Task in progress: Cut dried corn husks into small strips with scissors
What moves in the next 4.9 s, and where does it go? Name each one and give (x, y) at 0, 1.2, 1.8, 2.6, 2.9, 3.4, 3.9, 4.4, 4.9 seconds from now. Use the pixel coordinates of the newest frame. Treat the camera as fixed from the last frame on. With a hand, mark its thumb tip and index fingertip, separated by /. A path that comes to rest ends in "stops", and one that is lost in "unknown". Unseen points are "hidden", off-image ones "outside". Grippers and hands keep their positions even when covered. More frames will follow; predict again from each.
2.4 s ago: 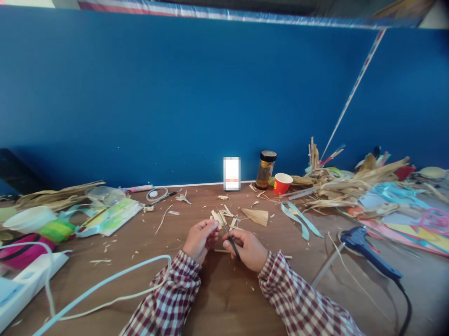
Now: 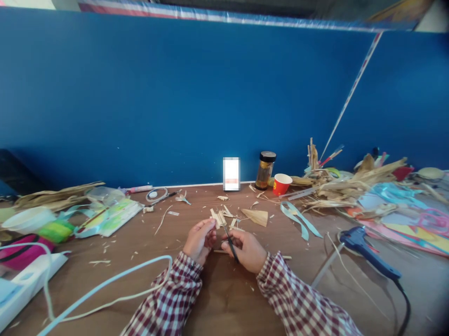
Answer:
black-handled scissors: (229, 241) (229, 244) (228, 243) (229, 243) (233, 237) (233, 236) (241, 227) stops
small corn husk strip: (217, 226) (219, 228) (220, 228) (220, 228) (220, 227) (217, 233) (228, 232) (233, 234) (227, 239)
left hand: (217, 220)/(214, 221) (219, 224)/(217, 224) (219, 224)/(218, 223) (220, 223)/(218, 223) (218, 222)/(217, 223) (217, 222)/(215, 223) (229, 230)/(226, 232) (235, 239)/(236, 237) (229, 231)/(227, 233)
right hand: (222, 245)/(221, 242) (222, 247)/(221, 248) (222, 248)/(222, 246) (222, 246)/(222, 248) (225, 240)/(224, 234) (226, 239)/(225, 233) (231, 232)/(234, 221) (238, 229)/(239, 215) (233, 230)/(234, 219)

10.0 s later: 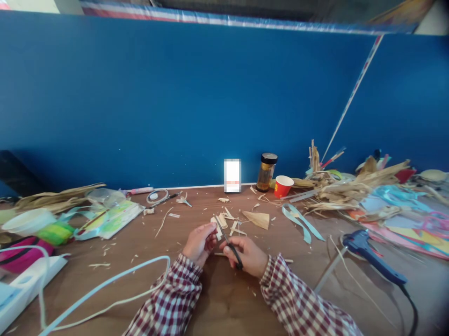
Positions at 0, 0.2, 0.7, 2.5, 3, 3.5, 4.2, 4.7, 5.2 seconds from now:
black-handled scissors: (231, 245) (231, 245) (231, 245) (244, 230) (245, 227) (252, 221) (250, 222) (245, 225) (252, 218)
right hand: (224, 249)/(221, 251) (224, 248)/(221, 250) (224, 248)/(222, 251) (235, 228)/(236, 226) (238, 226)/(237, 225) (244, 220)/(244, 217) (242, 221)/(243, 218) (237, 226)/(237, 220) (247, 223)/(248, 214)

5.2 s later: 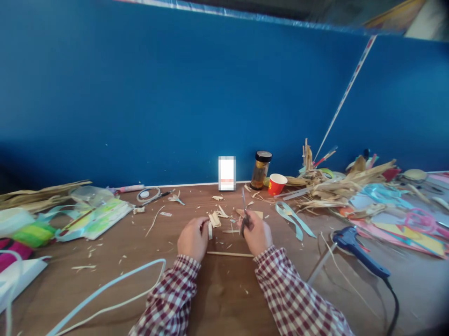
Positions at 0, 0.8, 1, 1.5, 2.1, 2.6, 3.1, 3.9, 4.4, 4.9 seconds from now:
black-handled scissors: (246, 216) (236, 221) (236, 220) (235, 219) (246, 217) (263, 209) (246, 208) (232, 206) stops
bunch of cut corn husk strips: (212, 222) (212, 222) (212, 222) (202, 225) (215, 219) (210, 225) stops
left hand: (208, 222)/(211, 220) (210, 232)/(205, 229) (196, 225)/(195, 218) (184, 220)/(185, 219) (210, 227)/(218, 216) (211, 226)/(211, 231) stops
right hand: (240, 221)/(242, 212) (233, 229)/(232, 218) (233, 229)/(233, 218) (234, 229)/(236, 213) (243, 224)/(250, 221) (262, 220)/(271, 226) (248, 216)/(252, 215) (241, 216)/(236, 213) (229, 226)/(229, 229) (216, 213)/(219, 212)

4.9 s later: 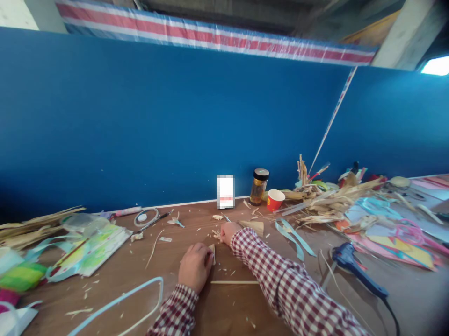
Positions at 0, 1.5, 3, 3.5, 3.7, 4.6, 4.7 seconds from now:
bunch of thin corn husk offcuts: (218, 234) (239, 203) (242, 204) stops
short corn husk strip: (241, 246) (241, 246) (239, 246) (232, 236) (236, 227) (253, 212) (253, 212)
right hand: (217, 235)/(220, 233) (238, 200)/(240, 197) (240, 250)/(243, 251) (238, 242)/(236, 242) (242, 231)/(241, 233) (253, 209)/(253, 207) (253, 209)/(254, 208)

